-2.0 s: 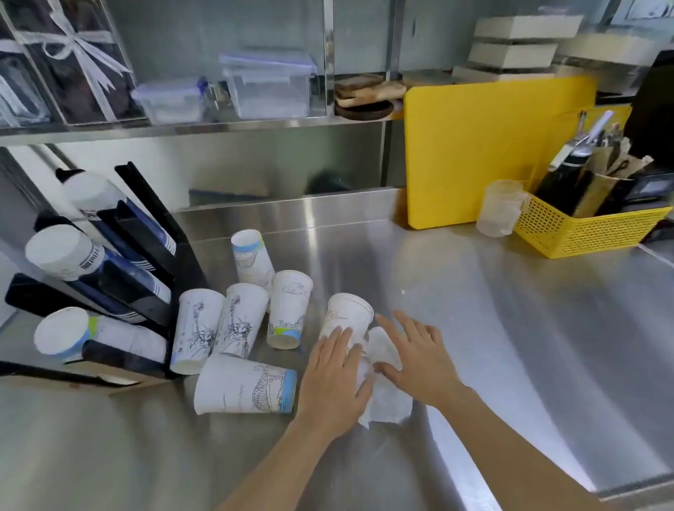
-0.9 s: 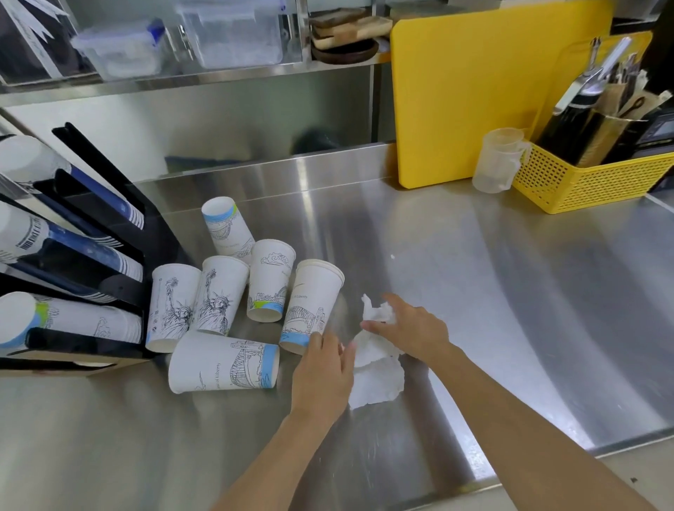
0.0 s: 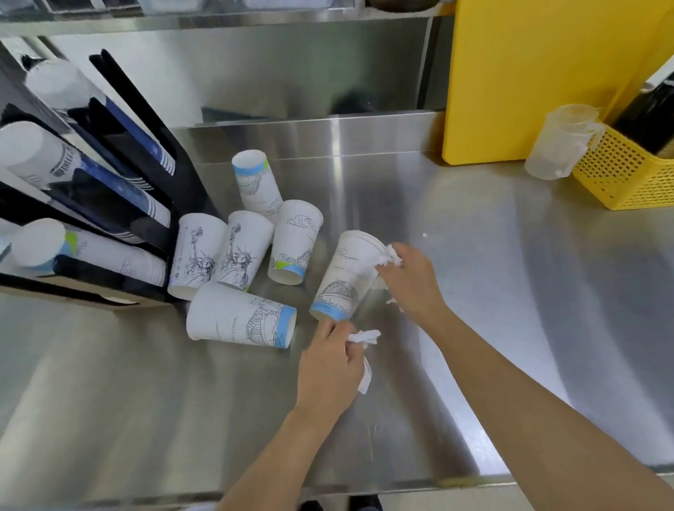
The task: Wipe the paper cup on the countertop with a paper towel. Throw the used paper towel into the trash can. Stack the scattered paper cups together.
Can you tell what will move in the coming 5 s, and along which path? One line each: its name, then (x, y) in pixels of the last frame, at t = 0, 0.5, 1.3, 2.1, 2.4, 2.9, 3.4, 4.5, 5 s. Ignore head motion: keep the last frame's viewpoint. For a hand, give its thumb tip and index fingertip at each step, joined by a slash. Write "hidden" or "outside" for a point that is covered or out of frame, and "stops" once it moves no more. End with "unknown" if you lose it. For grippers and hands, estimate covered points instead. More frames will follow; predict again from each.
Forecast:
crumpled white paper towel: (389, 259) (181, 326) outside hidden hidden hidden hidden hidden hidden
white paper towel: (363, 350) (37, 483) outside hidden hidden hidden hidden hidden hidden
white paper cup with blue base: (348, 276) (348, 276) (348, 276) (348, 276) (348, 276) (348, 276) (348, 276) (362, 233) (355, 242)
left hand: (357, 338)/(354, 337) (75, 436)/(94, 429) outside outside outside outside (270, 277)/(258, 256) (362, 260)/(346, 199) (338, 258)/(319, 207)
right hand: (381, 266)/(389, 274) (193, 334)/(186, 346) outside outside outside outside (272, 274)/(301, 227) (357, 257)/(374, 213) (368, 258)/(403, 214)

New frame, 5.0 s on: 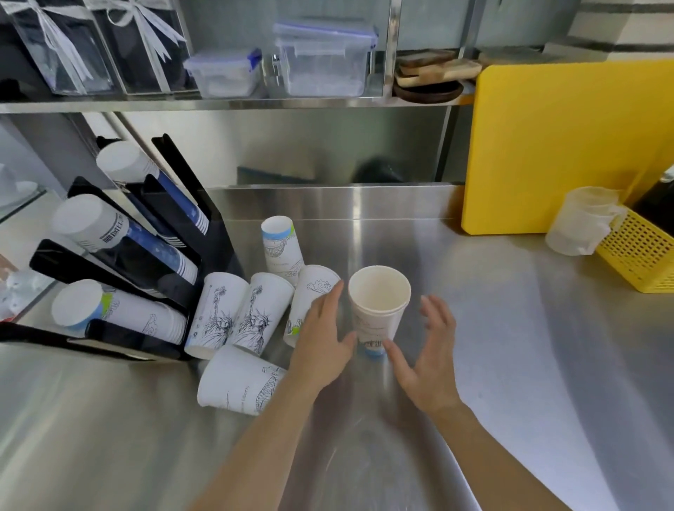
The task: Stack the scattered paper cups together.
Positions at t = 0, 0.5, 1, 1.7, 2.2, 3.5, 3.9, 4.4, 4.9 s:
white paper cup with blue base and building sketch: (241, 384) (241, 384) (230, 379) (390, 230) (378, 288) hidden hidden hidden hidden
white paper cup with green and blue base: (309, 298) (309, 298) (309, 298) (309, 298) (309, 298) (303, 199) (369, 204) (378, 279) hidden
left hand: (356, 329)/(340, 277) (245, 347)/(218, 322) (216, 340)/(209, 339) (398, 252)/(375, 176) (378, 309)/(355, 262) (289, 202)/(265, 156) (363, 216)/(349, 136) (364, 310)/(364, 258) (258, 281)/(249, 268)
right hand: (386, 334)/(424, 293) (265, 392)/(279, 346) (237, 406)/(249, 321) (379, 270)/(423, 197) (373, 316)/(396, 265) (286, 242)/(340, 157) (358, 249)/(402, 142) (368, 332)/(392, 270) (267, 281)/(301, 236)

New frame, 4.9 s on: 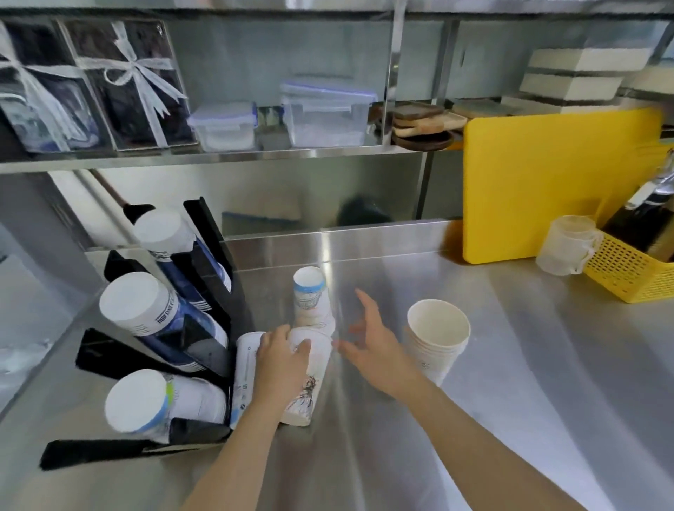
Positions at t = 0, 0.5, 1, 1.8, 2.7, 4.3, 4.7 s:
white paper cup with blue base: (434, 350) (434, 350) (434, 350) (434, 350) (434, 350) (434, 350) (416, 340)
white paper cup with Statue of Liberty sketch: (305, 377) (304, 370) (370, 274) (437, 321) hidden hidden hidden
white paper cup with Statue of Liberty sketch: (246, 374) (246, 374) (246, 374) (246, 374) (266, 368) (439, 319) hidden
left hand: (306, 339)/(289, 325) (298, 358)/(293, 353) (371, 260)/(343, 210) (430, 360)/(413, 313) (265, 374)/(245, 372) (434, 358)/(411, 294) (387, 364)/(400, 304)
right hand: (331, 341)/(355, 290) (292, 380)/(312, 345) (359, 306)/(401, 220) (444, 366)/(456, 311) (269, 370)/(274, 370) (434, 356)/(451, 299) (417, 336)/(445, 281)

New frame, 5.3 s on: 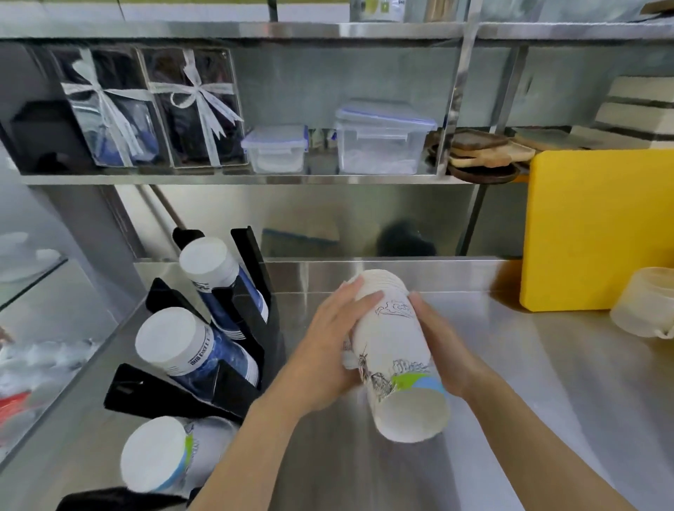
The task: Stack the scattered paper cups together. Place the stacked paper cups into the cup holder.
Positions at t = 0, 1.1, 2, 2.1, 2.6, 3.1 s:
white paper cup with blue base: (398, 358) (352, 339) (192, 279) (130, 319) (54, 419) (127, 457)
left hand: (385, 353)/(395, 289) (371, 374)/(342, 345) (258, 394)/(172, 311) (209, 443)/(113, 346) (152, 473)/(85, 401) (162, 498)/(101, 420)
right hand: (391, 291)/(370, 309) (372, 337)/(353, 350) (255, 284)/(204, 302) (206, 309)/(165, 327) (134, 375)/(123, 398) (141, 404)/(150, 433)

